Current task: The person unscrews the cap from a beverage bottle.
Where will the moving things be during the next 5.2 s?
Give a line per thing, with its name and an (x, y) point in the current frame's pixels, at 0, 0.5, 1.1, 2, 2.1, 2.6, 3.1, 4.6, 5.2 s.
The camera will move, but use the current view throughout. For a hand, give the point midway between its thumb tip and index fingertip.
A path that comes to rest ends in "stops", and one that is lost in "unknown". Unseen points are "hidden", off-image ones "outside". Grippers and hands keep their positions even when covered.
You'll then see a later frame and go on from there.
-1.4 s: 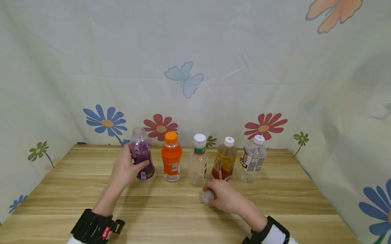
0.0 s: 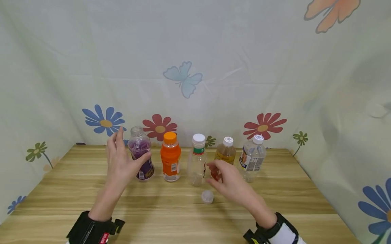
clear bottle with red and green label: (197, 163) (197, 163) (197, 163) (197, 163) (198, 163) (198, 163) (196, 165) (190, 168) (191, 171)
white bottle cap: (199, 139) (199, 139) (199, 139) (200, 139) (202, 139) (205, 139) (207, 139) (211, 151) (217, 159)
left hand: (141, 140) (155, 143) (168, 150) (174, 155) (174, 155) (177, 156) (185, 164) (189, 171) (189, 174)
right hand: (209, 172) (210, 160) (203, 154) (202, 155) (203, 155) (203, 155) (204, 157) (209, 153) (215, 155)

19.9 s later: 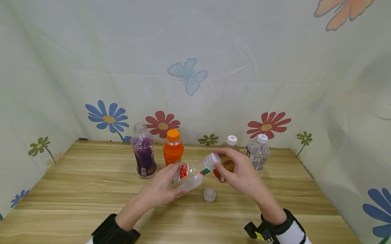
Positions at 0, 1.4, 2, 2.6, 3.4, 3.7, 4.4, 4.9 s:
white bottle cap: (215, 159) (216, 163) (217, 164) (219, 163) (225, 165) (224, 174) (221, 189) (221, 194)
right hand: (217, 158) (215, 160) (215, 162) (217, 162) (224, 164) (222, 173) (222, 188) (222, 192)

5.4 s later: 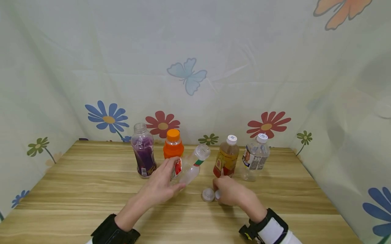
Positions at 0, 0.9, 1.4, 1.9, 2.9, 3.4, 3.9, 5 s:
clear bottle with red and green label: (189, 170) (190, 169) (193, 169) (194, 168) (203, 162) (203, 160) stops
right hand: (220, 194) (206, 177) (200, 166) (200, 164) (210, 157) (209, 155) (209, 156) (247, 141)

